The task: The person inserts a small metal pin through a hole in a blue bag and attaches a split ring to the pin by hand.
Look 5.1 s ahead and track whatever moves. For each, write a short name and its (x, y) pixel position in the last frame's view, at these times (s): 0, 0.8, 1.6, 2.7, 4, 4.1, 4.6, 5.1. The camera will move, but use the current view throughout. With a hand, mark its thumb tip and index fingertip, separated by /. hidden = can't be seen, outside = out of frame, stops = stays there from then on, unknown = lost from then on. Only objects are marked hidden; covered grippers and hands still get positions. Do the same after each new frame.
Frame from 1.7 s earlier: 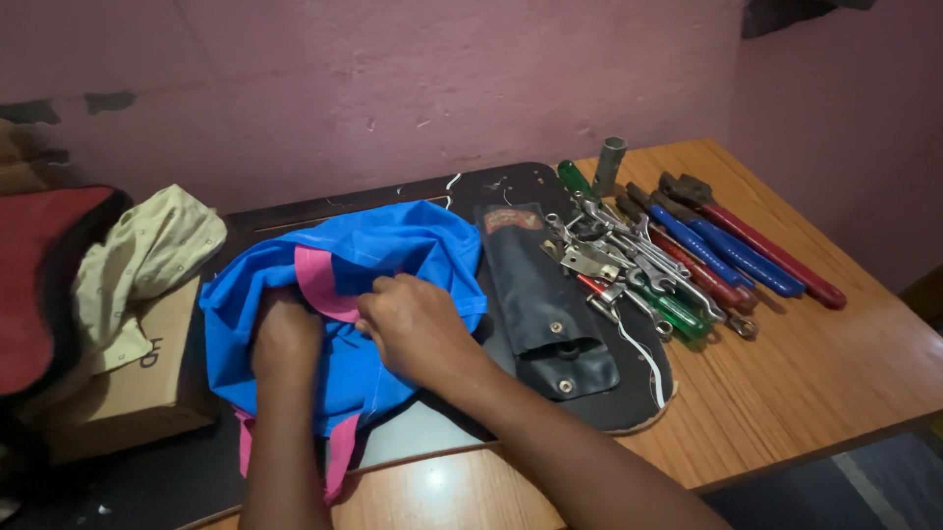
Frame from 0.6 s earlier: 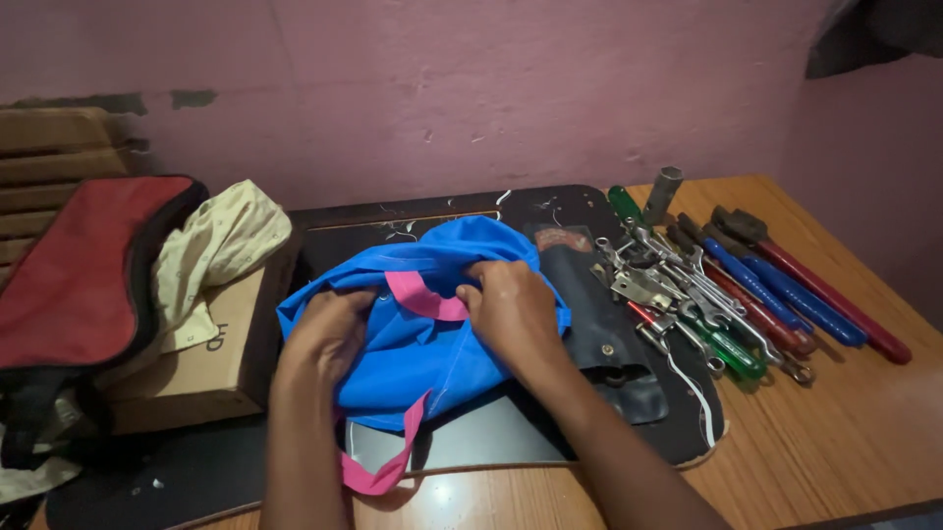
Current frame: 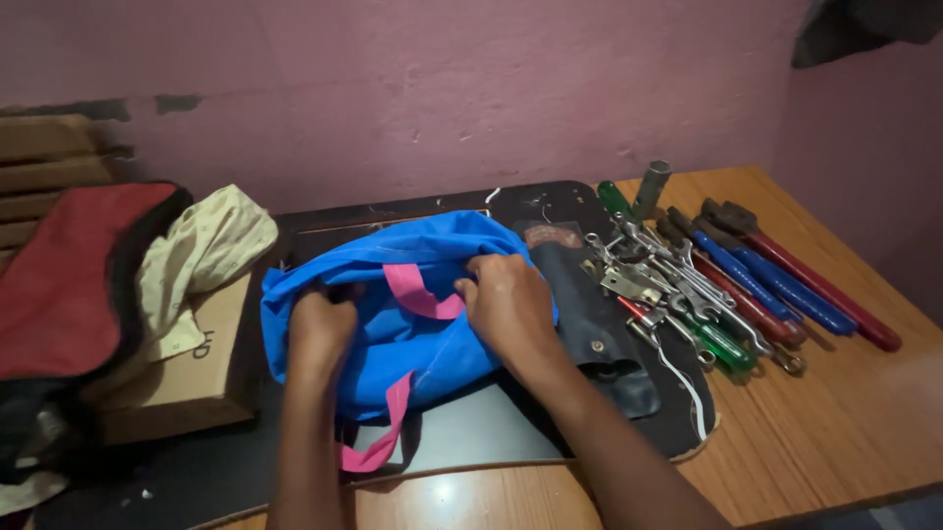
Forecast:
small metal nuts and washers: hidden hidden hidden (401, 293) hidden hidden (424, 306) (422, 309)
left hand: (353, 290)/(340, 276) (402, 254)/(391, 257) (369, 268)/(389, 248) (394, 288)/(399, 246) (424, 280)/(437, 258) (422, 284)/(437, 269) (412, 281)/(431, 280) (413, 278)/(427, 273)
right hand: (459, 284)/(468, 273) (440, 304)/(449, 267) (443, 276)/(432, 260) (443, 311)/(455, 296) (442, 283)/(446, 276) (451, 269)/(455, 263) (491, 223)/(498, 221) (706, 242)/(708, 237)

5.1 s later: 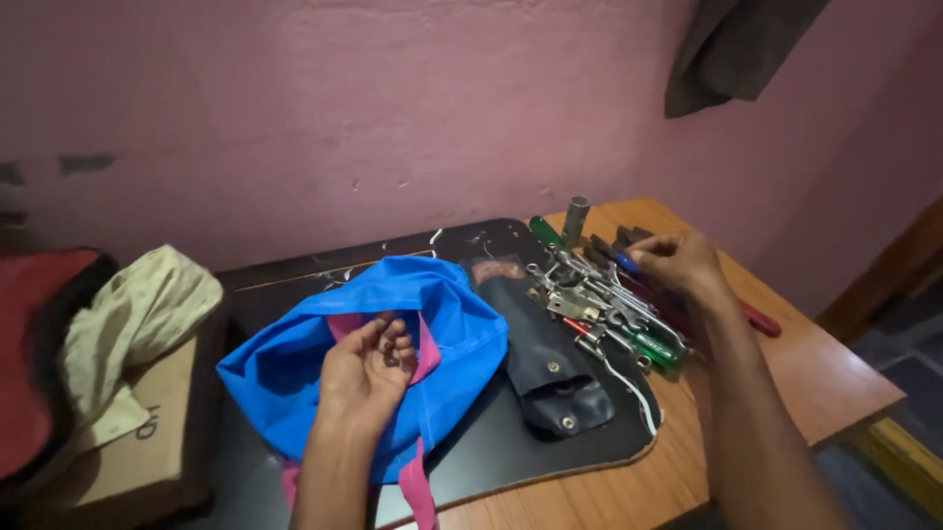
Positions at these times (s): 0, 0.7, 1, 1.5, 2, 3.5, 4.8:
thin metal bolt: hidden hidden hidden hidden (404, 323) (396, 314) (511, 266)
left hand: (376, 324)/(389, 317) (364, 316)/(380, 314) (362, 314)/(379, 315) (386, 312)/(406, 310) (385, 314)/(386, 316) (383, 308)/(382, 308) (393, 314)/(393, 315)
right hand: (630, 259)/(631, 255) (608, 301)/(603, 289) (617, 305)/(603, 293) (608, 284)/(605, 277) (422, 323)/(426, 320) (410, 318)/(397, 303) (529, 267)/(526, 262)

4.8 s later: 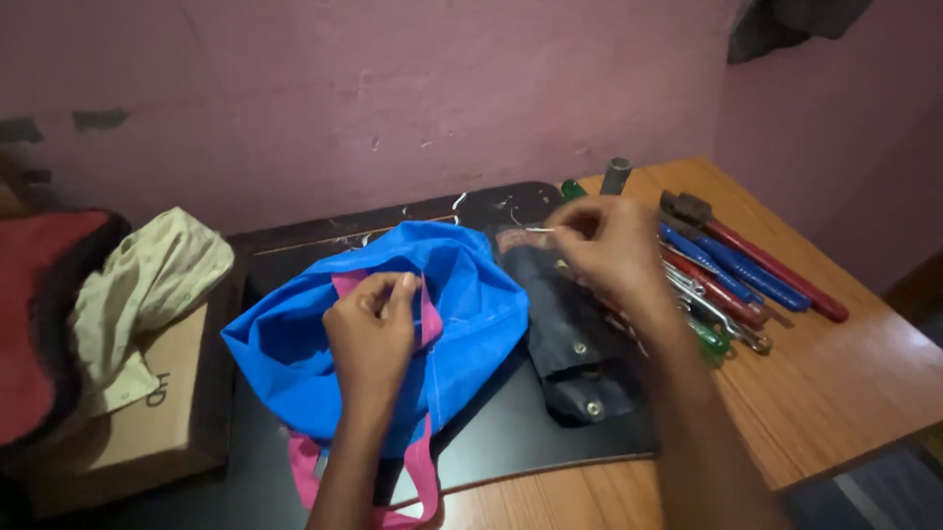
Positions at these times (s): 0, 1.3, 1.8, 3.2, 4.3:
left hand: (409, 278)/(410, 280) (401, 273)/(406, 279) (400, 274)/(405, 280) (397, 274)/(403, 278) (412, 274)/(415, 298)
right hand: (559, 231)/(557, 225) (621, 238)/(625, 228) (603, 251)/(618, 235) (629, 254)/(639, 238) (445, 290)/(433, 274)

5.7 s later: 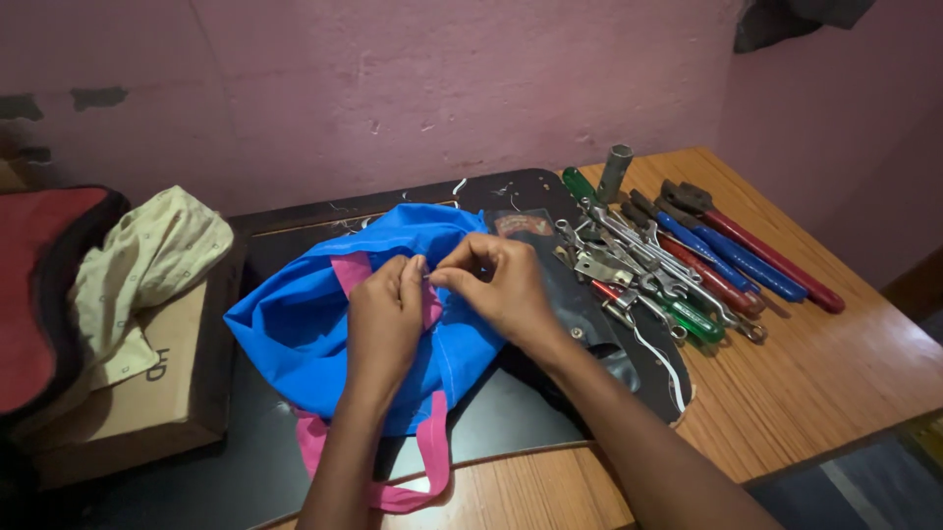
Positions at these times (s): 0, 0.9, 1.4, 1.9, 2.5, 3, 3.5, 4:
thin metal bolt: (427, 277) (424, 277) (421, 271) (427, 277) (431, 268) (430, 262) (441, 264) (443, 263)
left hand: (417, 258)/(419, 281) (410, 260)/(411, 287) (403, 256)/(406, 282) (410, 260)/(411, 284) (421, 264)/(427, 273) (412, 262)/(416, 290) (427, 270)/(426, 279) (432, 270)/(429, 275)
right hand: (436, 274)/(444, 274) (443, 270)/(436, 279) (439, 274)/(437, 268) (436, 281)/(434, 269) (442, 260)/(443, 265) (554, 212)/(548, 207) (627, 252)/(631, 244) (660, 261)/(664, 254)

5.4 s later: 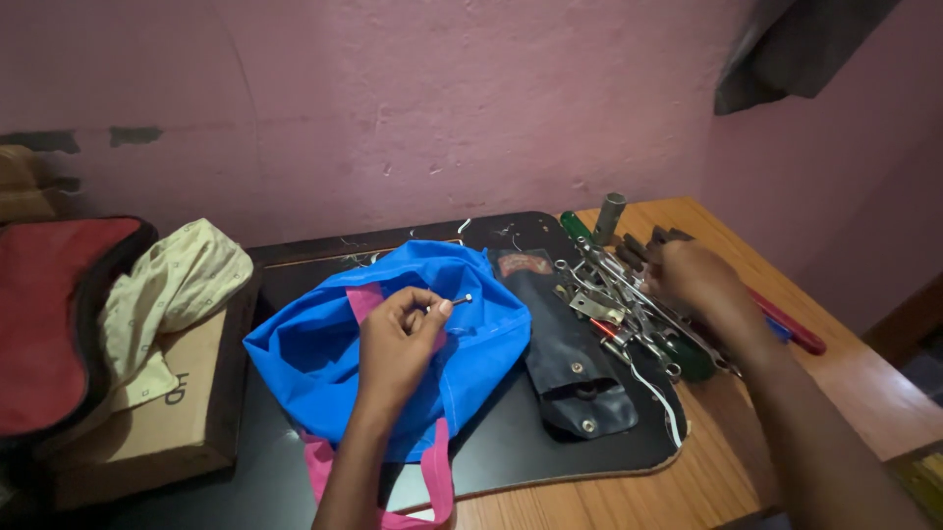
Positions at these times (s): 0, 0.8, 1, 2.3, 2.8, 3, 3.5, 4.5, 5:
thin metal bolt: (460, 300) (448, 287) (442, 289) (420, 288) (415, 280) (416, 282) (417, 286) (417, 279) (408, 272)
long silver ring spanner: (670, 314) (640, 240) (523, 292) (488, 325) (549, 248) (518, 264) (505, 293) (492, 297) (528, 240)
left hand: (447, 305)/(444, 312) (433, 295)/(434, 305) (428, 293)/(431, 303) (408, 289)/(409, 300) (401, 285)/(406, 293) (401, 286)/(407, 294) (405, 287)/(411, 294) (404, 283)/(413, 285) (392, 279)/(407, 303)
right hand: (648, 289)/(651, 278) (648, 266)/(632, 266) (538, 319)/(523, 326) (518, 356)/(507, 327) (525, 264)/(513, 261) (494, 257)/(504, 256) (484, 286)/(481, 288) (478, 283)/(471, 286) (527, 236)/(506, 262)

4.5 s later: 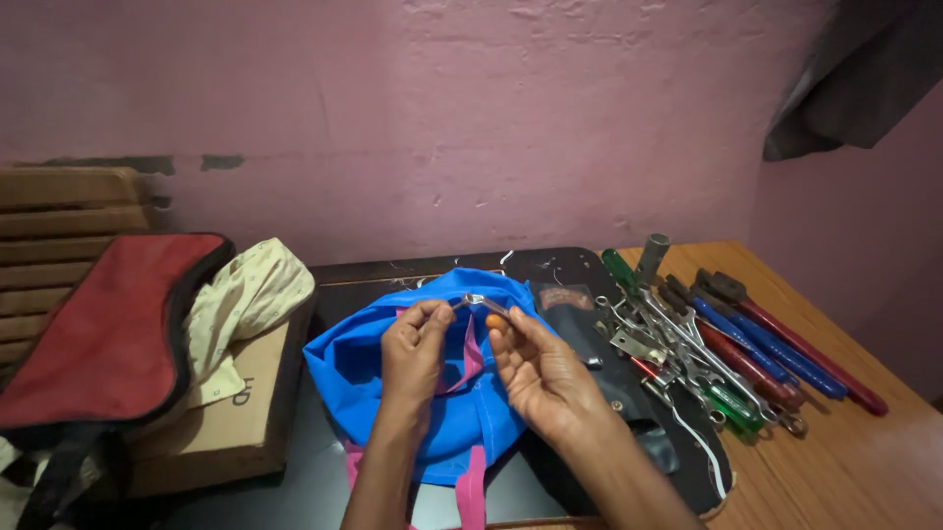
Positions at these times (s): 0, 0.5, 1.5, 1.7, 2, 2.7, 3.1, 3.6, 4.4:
thin metal bolt: (458, 305) (451, 298) (480, 322) (489, 330) (487, 340) hidden hidden hidden hidden
long silver ring spanner: (530, 327) (568, 274) (688, 332) (686, 322) stops
left hand: (446, 308)/(454, 310) (435, 304)/(448, 328) (474, 335)/(473, 343) (486, 346)/(481, 348) (489, 348)/(489, 350) (431, 315)/(450, 306) (431, 320)/(480, 315) (433, 314)/(495, 315) (447, 314)/(503, 318)
right hand: (517, 312)/(510, 315) (567, 269)/(545, 293) (684, 327)/(692, 313) (603, 321)/(600, 298) (499, 338)/(496, 329) (548, 295)/(524, 295) (535, 307)/(519, 307) (486, 371)/(488, 358) (493, 361)/(500, 348)

